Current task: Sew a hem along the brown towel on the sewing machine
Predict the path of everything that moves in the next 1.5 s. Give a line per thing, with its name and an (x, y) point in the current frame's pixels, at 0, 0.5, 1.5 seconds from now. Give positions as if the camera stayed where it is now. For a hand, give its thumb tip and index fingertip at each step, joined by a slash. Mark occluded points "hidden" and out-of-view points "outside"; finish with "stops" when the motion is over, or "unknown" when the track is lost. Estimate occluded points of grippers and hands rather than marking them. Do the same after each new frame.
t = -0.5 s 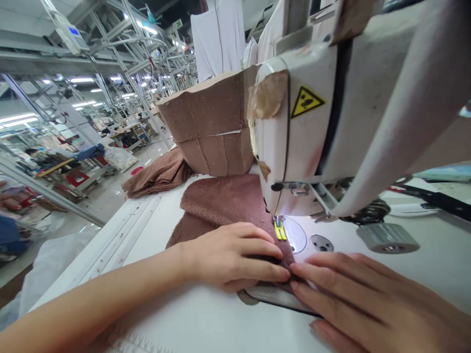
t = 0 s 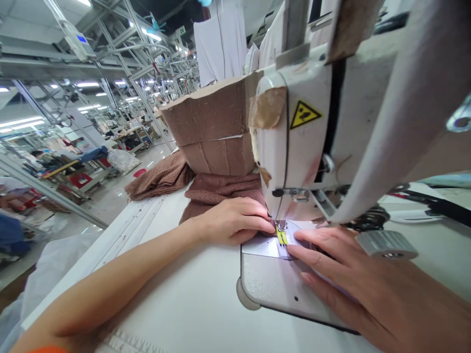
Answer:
brown towel: (221, 194) (220, 212) (205, 305)
left hand: (262, 228)/(273, 235) (259, 276)/(268, 268) (158, 264)/(160, 251)
right hand: (309, 271)/(292, 250) (311, 263)/(298, 250) (314, 352)/(265, 329)

